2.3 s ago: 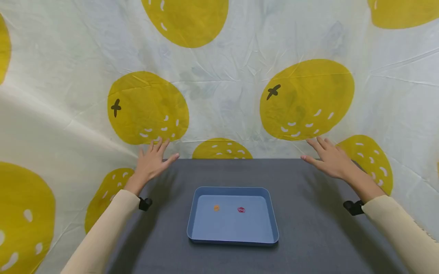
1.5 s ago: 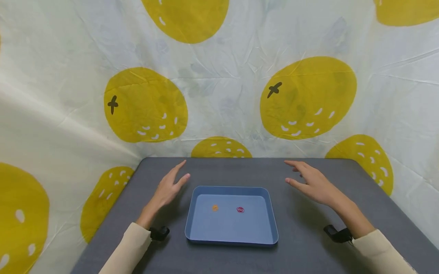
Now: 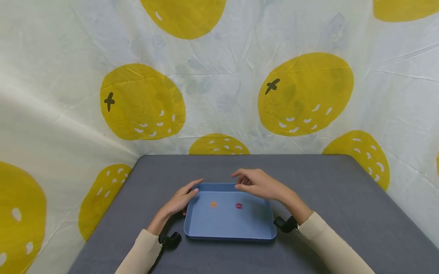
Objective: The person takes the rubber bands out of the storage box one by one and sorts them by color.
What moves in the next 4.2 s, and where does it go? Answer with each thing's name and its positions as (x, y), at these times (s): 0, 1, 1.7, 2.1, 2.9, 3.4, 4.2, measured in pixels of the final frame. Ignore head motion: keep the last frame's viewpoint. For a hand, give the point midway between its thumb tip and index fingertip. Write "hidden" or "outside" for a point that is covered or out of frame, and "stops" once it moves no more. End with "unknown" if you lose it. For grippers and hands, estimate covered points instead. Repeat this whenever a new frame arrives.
small orange rubber band: hidden hidden hidden hidden (215, 202) (217, 201) (234, 187)
right hand: (237, 184) (219, 200) (218, 205) (219, 205) (220, 200) (220, 200) (239, 189)

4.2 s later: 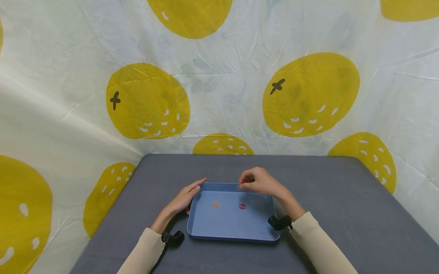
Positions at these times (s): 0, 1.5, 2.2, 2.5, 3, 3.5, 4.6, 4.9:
small orange rubber band: (239, 187) (289, 184) (291, 193) stops
right hand: (244, 189) (296, 185) (296, 193) (294, 193) (297, 192) (294, 186) (260, 181) (252, 181)

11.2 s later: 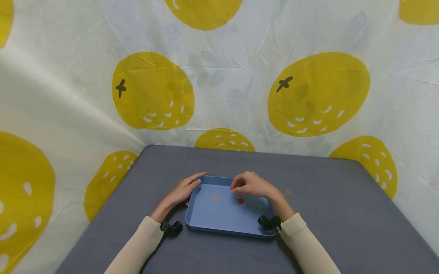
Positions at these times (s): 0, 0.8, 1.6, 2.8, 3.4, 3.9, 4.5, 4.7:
small orange rubber band: hidden hidden hidden hidden (218, 196) (220, 190) (232, 182) (239, 180)
right hand: (237, 193) (226, 196) (219, 199) (221, 196) (223, 195) (225, 189) (236, 183) (243, 181)

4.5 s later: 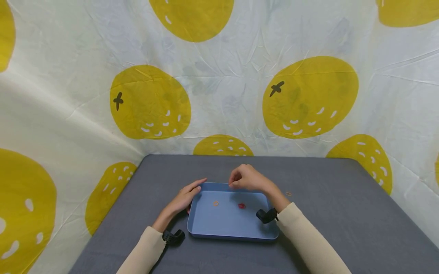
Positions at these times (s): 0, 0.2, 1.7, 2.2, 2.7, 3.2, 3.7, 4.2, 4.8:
small orange rubber band: (230, 186) (237, 184) (283, 181) (293, 187) (297, 193) stops
right hand: (234, 187) (241, 185) (289, 182) (298, 186) (302, 193) stops

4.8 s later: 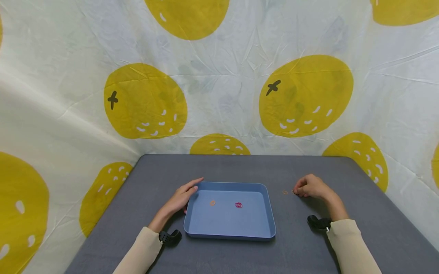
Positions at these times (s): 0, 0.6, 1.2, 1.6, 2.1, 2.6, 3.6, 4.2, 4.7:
right hand: (300, 194) (300, 191) (298, 186) (293, 183) (276, 181) (252, 182) (221, 196) (217, 201) (216, 204)

